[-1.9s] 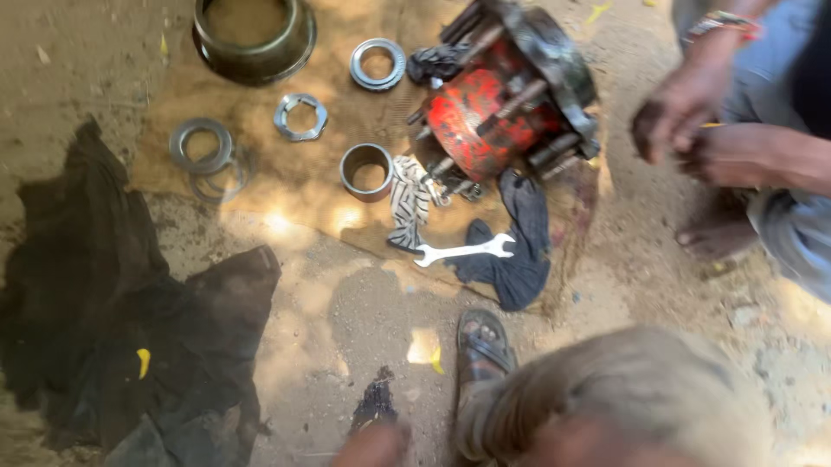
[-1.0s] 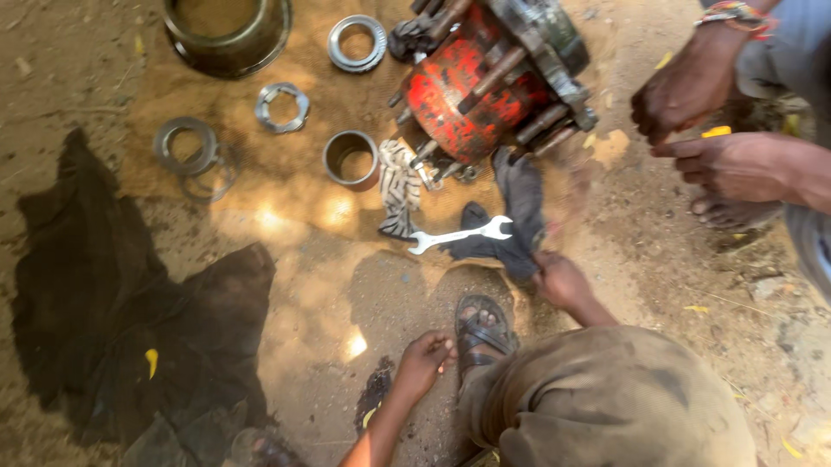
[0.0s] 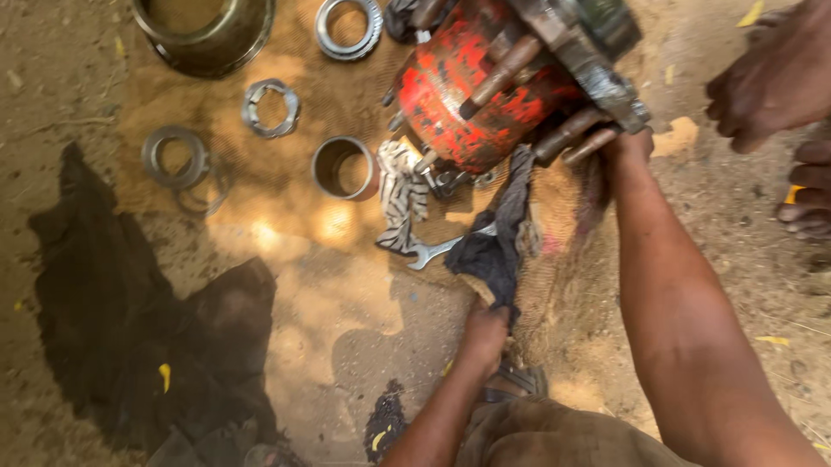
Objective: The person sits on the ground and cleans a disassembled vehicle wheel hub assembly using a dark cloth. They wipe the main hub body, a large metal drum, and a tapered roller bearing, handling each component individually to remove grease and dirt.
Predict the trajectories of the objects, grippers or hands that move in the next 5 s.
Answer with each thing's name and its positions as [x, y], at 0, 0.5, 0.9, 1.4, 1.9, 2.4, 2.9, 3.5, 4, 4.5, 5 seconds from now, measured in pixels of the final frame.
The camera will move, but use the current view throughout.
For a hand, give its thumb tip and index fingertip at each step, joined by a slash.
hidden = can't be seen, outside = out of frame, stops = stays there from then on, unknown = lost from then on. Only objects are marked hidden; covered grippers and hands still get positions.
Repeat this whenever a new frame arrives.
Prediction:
brown burlap sack: [357, 149] [344, 194] [340, 205] [349, 187] [351, 195] [343, 218] [334, 218] [340, 225] [381, 204] [370, 199] [377, 206]
dark blue cloth: [493, 246] [469, 256] [461, 271] [448, 288] [440, 301] [431, 322] [409, 316] [405, 329] [423, 304] stops
left hand: [507, 314]/[503, 293] [491, 335]/[476, 315] [473, 356]/[459, 328] [447, 374]/[430, 343] [437, 398]/[414, 365] [433, 417]/[405, 380] [416, 407]/[392, 373] [406, 420]/[386, 384] [419, 396]/[399, 364] [414, 379]/[411, 369] [408, 364]/[410, 357]
right hand: [611, 111]/[620, 121] [575, 154]/[575, 154] [562, 163]/[571, 166] [555, 193]/[564, 185] [550, 212]/[580, 197] [553, 231]/[558, 240] [545, 245]/[543, 248] [502, 280]/[498, 280] [495, 330]/[496, 321] [579, 166]/[624, 144] [602, 170]/[624, 166]

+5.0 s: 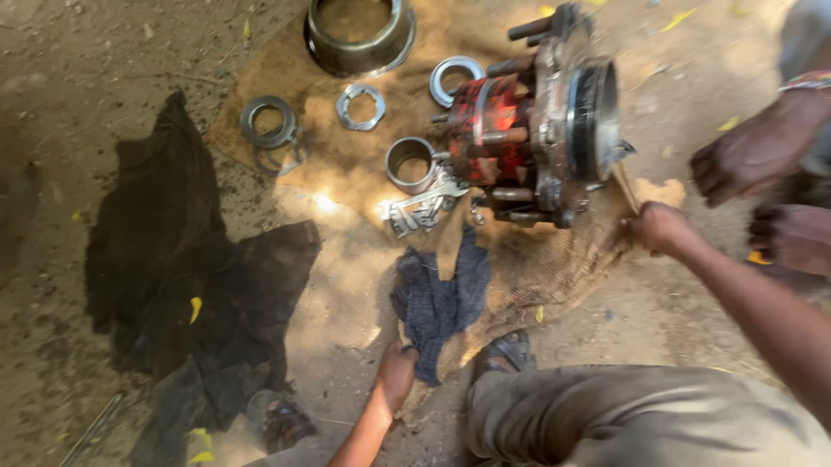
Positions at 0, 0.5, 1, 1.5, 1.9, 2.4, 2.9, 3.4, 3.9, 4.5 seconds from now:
brown burlap sack: [435, 195] [427, 185] [423, 195] [418, 184] [409, 218] [358, 284] [318, 315] [285, 302] [319, 294] [374, 303]
dark blue cloth: [440, 298] [439, 293] [441, 279] [426, 256] [407, 266] [355, 312] [311, 343] [252, 360] [231, 351] [235, 352]
large metal drum ring: [360, 29] [360, 29] [360, 29] [360, 23] [377, 64] [376, 118] [371, 136] [365, 153] [406, 138] [432, 137]
tapered roller bearing: [457, 82] [457, 82] [457, 82] hidden hidden hidden hidden hidden [408, 230] [437, 223]
red wheel hub with studs: [532, 123] [532, 123] [532, 123] [534, 121] [511, 167] [460, 239] [425, 285] [356, 318] [364, 315] [388, 310]
left hand: [414, 348]/[414, 346] [430, 351]/[419, 354] [435, 340]/[420, 343] [421, 325]/[407, 323] [403, 329]/[393, 330] [334, 393]/[327, 389] [263, 433]/[257, 425] [181, 462]/[170, 456] [163, 421]/[154, 412] [169, 412]/[163, 381]
right hand: [620, 225]/[638, 228] [613, 224]/[615, 236] [585, 245]/[603, 234] [577, 285]/[594, 270] [547, 337]/[561, 327] [492, 408]/[497, 398] outside outside outside outside/[394, 459]

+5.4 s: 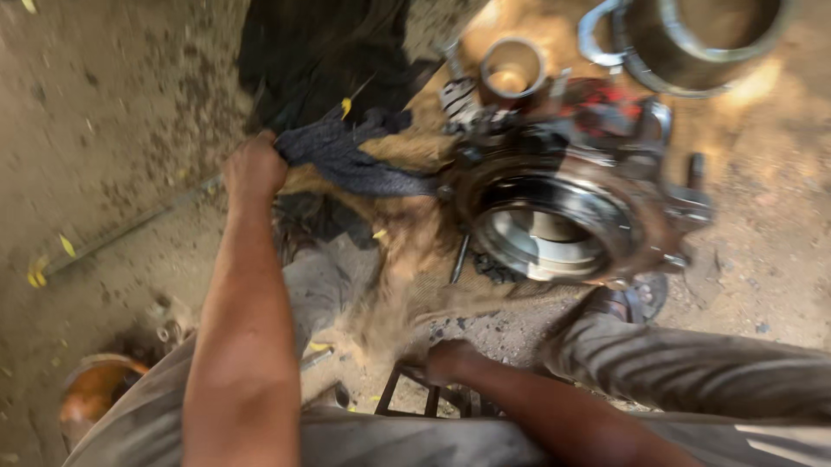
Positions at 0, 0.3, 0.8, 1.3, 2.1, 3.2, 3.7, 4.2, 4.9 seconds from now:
brown burlap sack: [500, 169] [497, 179] [499, 166] [503, 161] [587, 198] [587, 198] [587, 198] [625, 154] [678, 143]
dark blue cloth: [348, 153] [348, 163] [335, 164] [342, 172] [339, 155] stops
small dark grey rag: hidden hidden hidden hidden [329, 175] [788, 312] [536, 225] [459, 110] [540, 84]
left hand: [270, 150]/[273, 140] [270, 161]/[275, 140] [263, 162]/[263, 148] [277, 167]/[275, 135] [212, 262]/[244, 178] [479, 150]/[471, 137] [529, 197]/[542, 163] [453, 101]/[452, 82] [527, 128]/[546, 98]
right hand: [412, 372]/[409, 361] [438, 345]/[423, 319] [440, 341]/[429, 323] [477, 350]/[466, 341] [381, 251]/[386, 205] [809, 303]/[813, 297] [715, 195]/[699, 188] [684, 212]/[713, 215] [627, 200]/[631, 187]

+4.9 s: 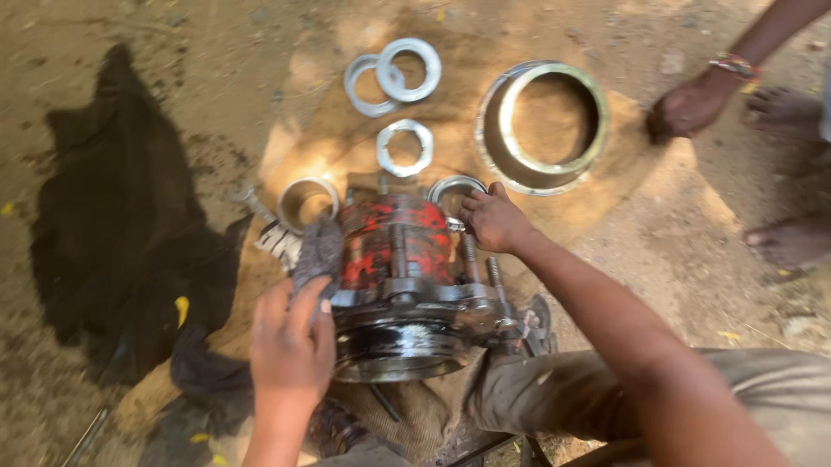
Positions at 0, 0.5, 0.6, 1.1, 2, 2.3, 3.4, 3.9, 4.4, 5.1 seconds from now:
small dark grey rag: [318, 253] [309, 251] [306, 250] [313, 252] [307, 255] [305, 365] [330, 375] outside outside outside
large metal drum ring: [543, 127] [543, 127] [543, 127] [550, 114] [521, 90] outside outside hidden outside hidden
tapered roller bearing: [458, 201] [618, 172] [614, 164] [607, 173] stops
left hand: [325, 307]/[321, 278] [314, 301]/[313, 280] [315, 300]/[313, 280] [324, 298]/[321, 279] [298, 279]/[285, 246] [253, 316]/[298, 274] [72, 323]/[184, 266] outside/[210, 361] [52, 434]/[242, 329] [183, 458]/[298, 368]
right hand: [473, 233]/[470, 219] [617, 151]/[614, 166] [612, 149]/[612, 158] [510, 146]/[528, 137] [526, 109]/[519, 74] [401, 276]/[387, 214] [363, 377]/[347, 334] outside outside outside

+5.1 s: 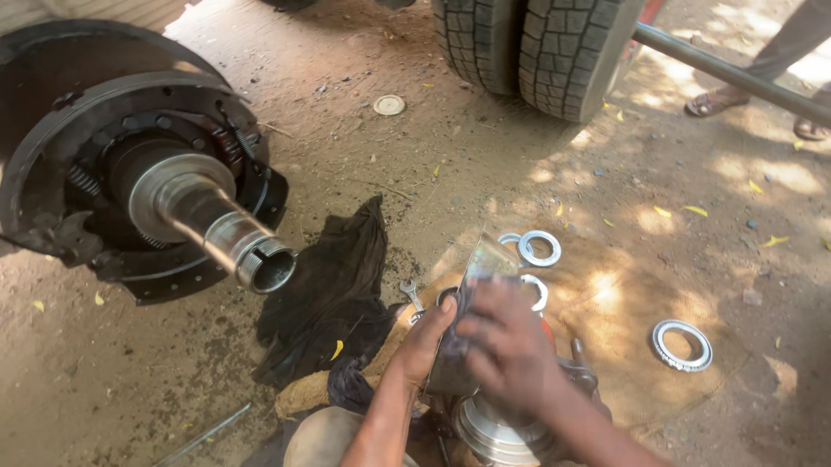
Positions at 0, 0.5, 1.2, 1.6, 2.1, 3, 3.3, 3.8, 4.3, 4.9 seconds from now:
small dark grey rag: [461, 324] [469, 300] [527, 311] [571, 293] [576, 291] [511, 280] [460, 203] [506, 236] [532, 272] [540, 280]
large metal drum ring: [475, 311] [473, 319] [489, 328] [488, 309] [470, 301] [466, 299] [464, 300] [453, 299] [454, 295] [472, 312]
left hand: [447, 300]/[483, 308] [442, 308]/[476, 314] [443, 301]/[435, 306] [416, 284]/[428, 295] [392, 273]/[413, 278] [393, 278]/[409, 279] [385, 275]/[404, 284] [377, 273]/[393, 276] [365, 280]/[380, 276] [422, 286]/[435, 274]
right hand: [472, 341]/[468, 321] [471, 319]/[474, 293] [491, 294]/[496, 272] [558, 258]/[550, 251] [606, 275]/[607, 268] [523, 240]/[519, 226] [427, 283]/[427, 242] [504, 223]/[508, 213] [513, 302]/[531, 275] [552, 316]/[541, 288]

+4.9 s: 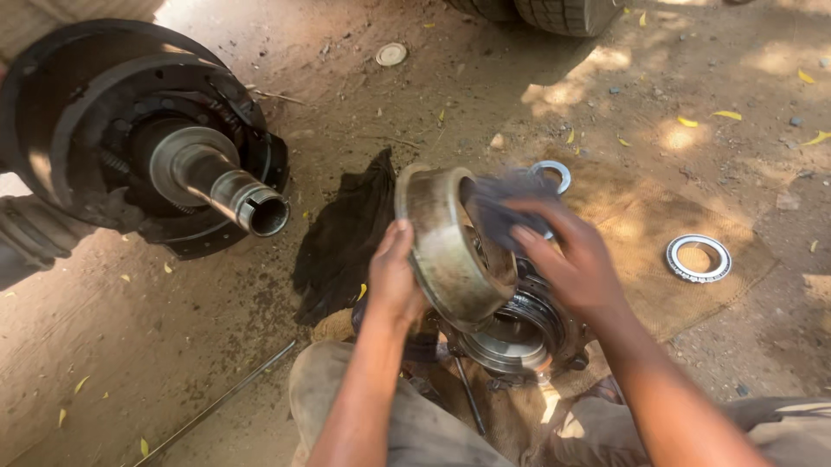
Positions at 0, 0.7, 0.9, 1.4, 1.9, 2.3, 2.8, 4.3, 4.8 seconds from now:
small dark grey rag: [506, 208] [516, 203] [494, 155] [509, 262] [507, 315] [514, 255] [508, 197] [514, 269] [510, 246]
large metal drum ring: [454, 246] [500, 238] [504, 252] [485, 229] [484, 240] [494, 262] [501, 274] [469, 260] [478, 239]
left hand: [401, 224]/[419, 214] [463, 210]/[477, 200] [479, 210]/[488, 197] [441, 194]/[458, 188] [432, 193]/[442, 193] [431, 215]/[459, 215] [467, 215]/[488, 207] [410, 187]/[434, 193] [533, 296]/[500, 236]
right hand: [520, 241]/[513, 216] [505, 260]/[496, 219] [507, 190]/[500, 162] [499, 295]/[502, 259] [502, 318]/[520, 274] [509, 262]/[501, 240] [487, 213]/[493, 190] [526, 276]/[530, 244] [509, 245]/[503, 237]

